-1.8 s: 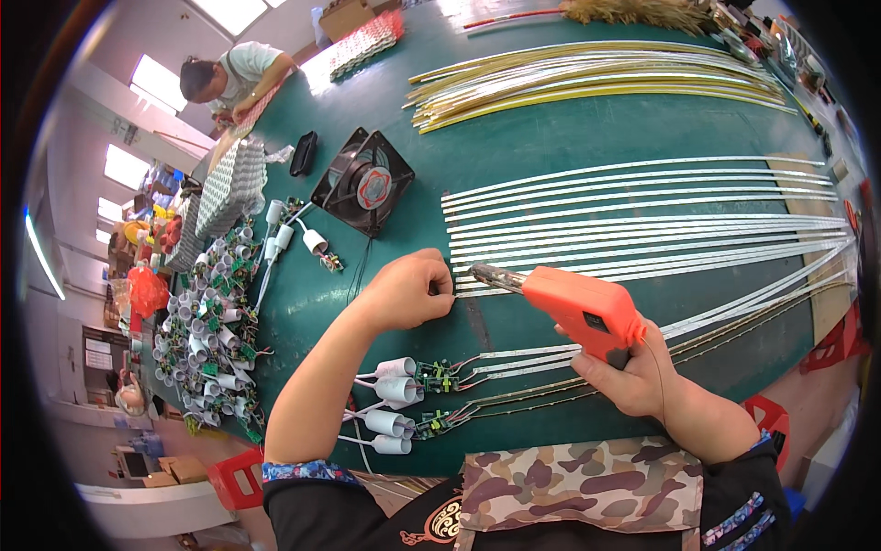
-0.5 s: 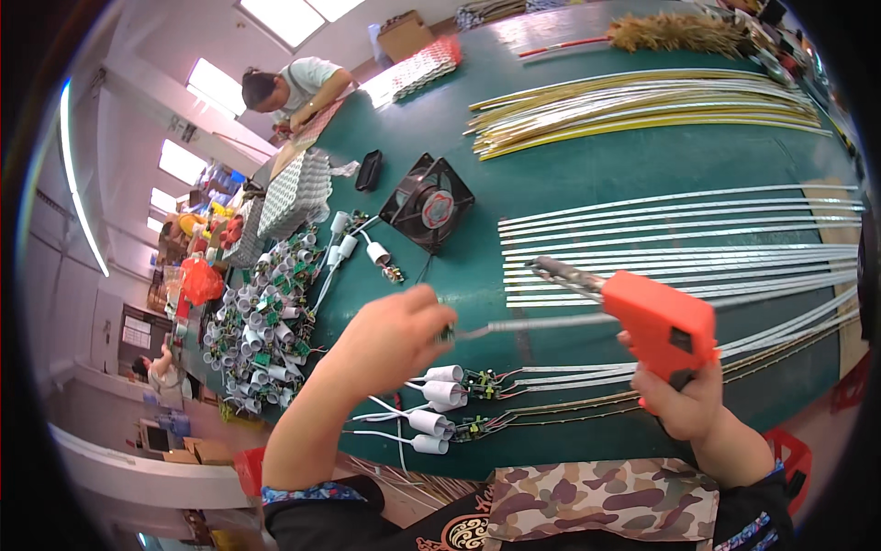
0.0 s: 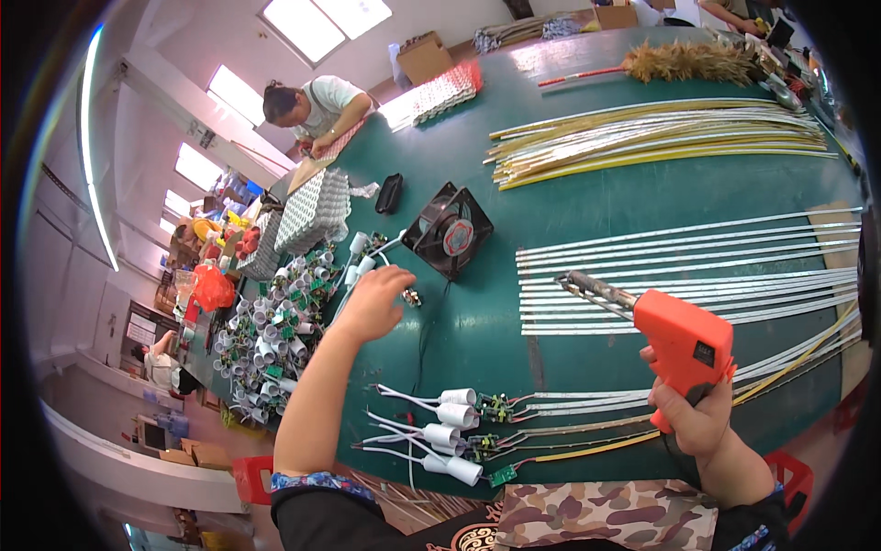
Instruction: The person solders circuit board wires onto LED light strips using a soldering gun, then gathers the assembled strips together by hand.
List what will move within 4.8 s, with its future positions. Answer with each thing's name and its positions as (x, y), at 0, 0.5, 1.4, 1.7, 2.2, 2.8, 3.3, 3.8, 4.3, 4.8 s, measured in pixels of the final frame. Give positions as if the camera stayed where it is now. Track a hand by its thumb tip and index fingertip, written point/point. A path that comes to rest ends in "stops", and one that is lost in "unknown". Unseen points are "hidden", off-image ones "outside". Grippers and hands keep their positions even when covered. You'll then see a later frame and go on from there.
orange soldering gun: (680, 336) (669, 327) (609, 336) (628, 320) (668, 311) (629, 318) (633, 292) (664, 293) (658, 314) (650, 326)
white socket with circuit board: (403, 291) (450, 346) (580, 390) (590, 370) (569, 390) hidden hidden (584, 388) (556, 407) (478, 333)
left hand: (399, 308)/(411, 281) (459, 333)/(464, 316) (591, 366)/(594, 335) (599, 382)/(600, 345) (579, 332)/(580, 332) (603, 354)/(589, 340) (576, 366)/(581, 350) (604, 351)/(601, 355) (582, 370)/(577, 377) (495, 341)/(488, 337)
right hand: (659, 395)/(664, 335) (651, 382)/(645, 343) (604, 385)/(629, 310) (616, 376)/(642, 303) (618, 370)/(652, 306) (613, 373)/(646, 303) (637, 349)/(664, 270) (622, 355)/(638, 313) (618, 376)/(622, 368) (631, 389)/(627, 342)

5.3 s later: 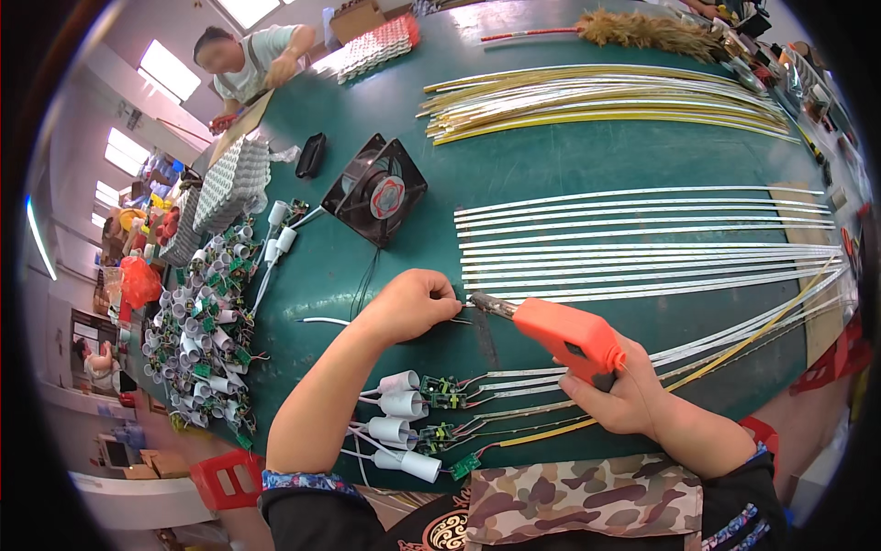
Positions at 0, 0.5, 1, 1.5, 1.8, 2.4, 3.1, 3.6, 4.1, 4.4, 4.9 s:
orange soldering gun: (567, 335) (559, 340) (577, 332) (580, 326) (578, 325) (564, 329) (581, 322) (582, 326) (581, 324) (576, 327) (566, 334)
left hand: (458, 306)/(448, 311) (454, 309)/(447, 312) (454, 308)/(444, 313) (452, 325)/(449, 316) (454, 310)/(447, 308) (451, 310)/(442, 307) (451, 309)/(443, 306) (448, 317)/(449, 299) (453, 318)/(445, 313) (457, 306)/(446, 306) (456, 306)/(449, 308)
right hand: (563, 385)/(565, 336) (562, 389)/(560, 335) (570, 385)/(572, 330) (572, 380)/(577, 320) (570, 379)/(575, 319) (556, 384)/(561, 331) (573, 380)/(574, 326) (572, 382)/(580, 323) (571, 382)/(578, 322) (567, 382)/(572, 322) (561, 388)/(565, 333)

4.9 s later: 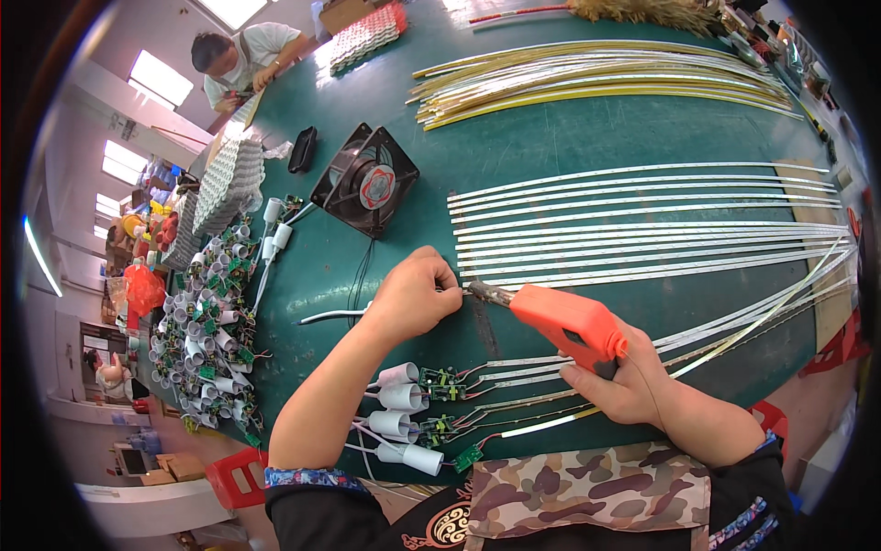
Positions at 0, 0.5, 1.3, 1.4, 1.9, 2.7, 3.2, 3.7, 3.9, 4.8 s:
orange soldering gun: (567, 321) (590, 306) (560, 324) (564, 322) (583, 313) (607, 303) (689, 270) (663, 268) (668, 267) (594, 285)
white socket with circuit board: hidden hidden hidden hidden hidden (419, 302) (427, 482) stops
white socket with circuit board: (292, 207) (292, 207) (292, 207) (292, 207) (292, 207) (292, 207) (292, 207) (314, 208) (252, 228) (543, 357)
LED strip with yellow backing: (661, 274) (661, 274) (661, 274) (661, 274) (661, 274) (678, 271) (642, 418) hidden hidden hidden
left hand: (454, 294)/(447, 296) (454, 294)/(446, 297) (451, 293)/(443, 296) (451, 293)/(443, 296) (452, 294)/(442, 295) (434, 317)/(426, 289) (360, 334)/(357, 300) (316, 217)/(314, 193) (266, 238)/(264, 216) (533, 364)/(531, 349)
right hand: (563, 377)/(566, 319) (581, 369)/(581, 312) (561, 379)/(562, 316) (564, 378)/(566, 316) (574, 370)/(581, 307) (597, 363)/(596, 307) (662, 336)/(660, 272) (643, 329)/(641, 267) (650, 322)/(638, 272) (569, 378)/(586, 273)

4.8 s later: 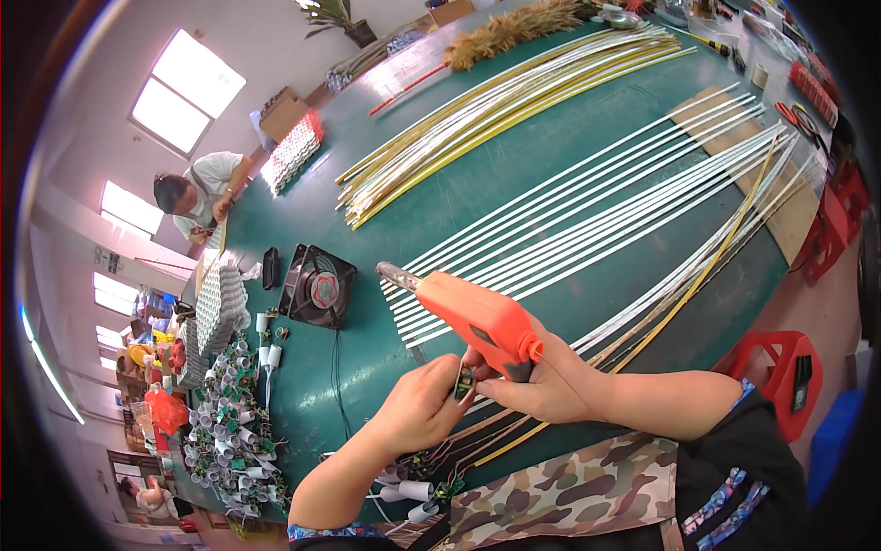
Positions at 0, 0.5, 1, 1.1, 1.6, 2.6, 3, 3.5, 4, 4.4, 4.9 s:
orange soldering gun: (479, 317) (482, 312) (481, 303) (484, 299) (496, 282) (514, 284) (515, 287) (482, 338) (479, 346) (479, 341) (488, 333)
white socket with circuit board: (464, 384) (472, 381) (477, 361) (478, 362) (472, 391) (440, 382) (402, 386) (374, 389) stops
left hand: (467, 392)/(461, 381) (471, 396)/(465, 367) (480, 371)/(474, 347) (482, 370)/(476, 345) (478, 401)/(487, 376) (457, 360)/(454, 369) (377, 360)/(373, 366) (408, 353)/(404, 361) stops
right hand: (481, 394)/(473, 309) (493, 388)/(484, 294) (491, 380)/(485, 288) (491, 377)/(486, 289) (507, 360)/(493, 288) (500, 355)/(502, 319) (514, 356)/(497, 310) (492, 384)/(478, 343) (494, 388)/(477, 349) (492, 385)/(474, 338) (499, 381)/(487, 334)

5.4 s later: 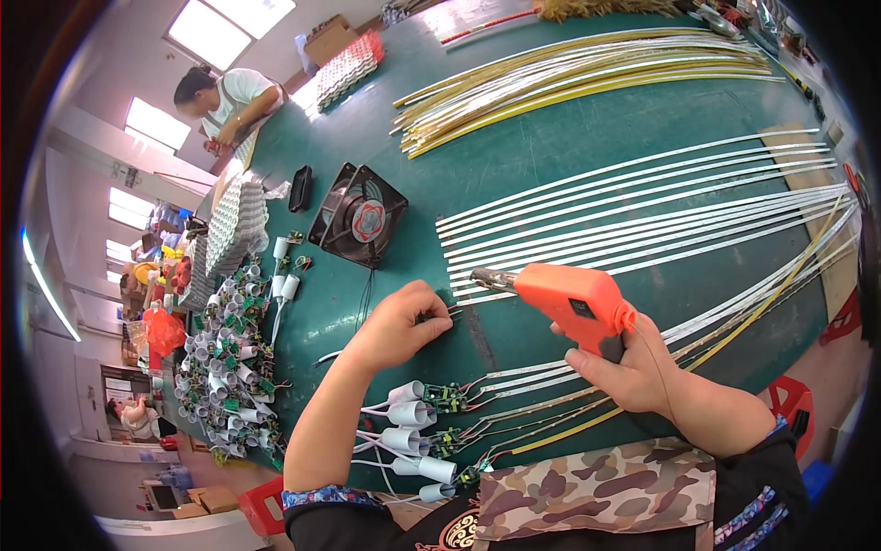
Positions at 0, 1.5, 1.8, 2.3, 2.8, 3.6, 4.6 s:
orange soldering gun: (573, 302) (575, 297) (573, 299) (576, 295) (573, 298) (569, 301) (550, 315)
white socket with circuit board: (420, 320) (426, 309) (405, 339) (403, 340) (406, 342) (423, 310) hidden
left hand: (444, 326)/(440, 319) (437, 310)/(433, 301) (432, 305)/(427, 301) (435, 303)/(428, 304) (427, 292)/(419, 298) (442, 309)/(445, 301) (447, 308)/(450, 302)
right hand: (571, 362)/(568, 307) (570, 358)/(571, 300) (568, 358)/(569, 300) (570, 358)/(571, 300) (568, 357)/(570, 299) (565, 362)/(566, 303) (553, 370)/(549, 319)

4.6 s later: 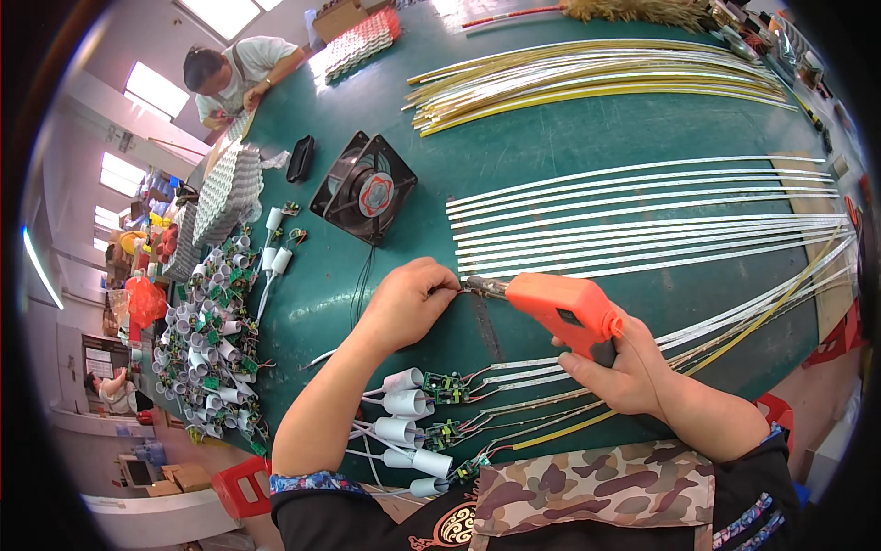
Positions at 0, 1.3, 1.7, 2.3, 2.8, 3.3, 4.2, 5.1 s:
orange soldering gun: (564, 307) (581, 301) (579, 303) (565, 311) (568, 311) (582, 305) (632, 291) (655, 266)
white socket with circuit board: hidden (402, 330) hidden hidden hidden hidden (418, 323) (414, 456)
LED strip with yellow backing: (661, 264) (661, 264) (661, 264) (661, 264) (661, 264) (661, 264) (678, 264) (633, 400)
left hand: (450, 293)/(454, 287) (434, 289)/(438, 281) (454, 296)/(454, 291) (456, 295)/(457, 291) (456, 295)/(459, 290) (455, 295)/(457, 290) (438, 342)/(431, 312) (304, 258)/(299, 243)
right hand: (564, 364)/(563, 311) (576, 361)/(579, 300) (574, 363)/(576, 303) (567, 368)/(564, 310) (570, 368)/(568, 311) (577, 365)/(579, 302) (618, 349)/(613, 288) (644, 327)/(633, 273)

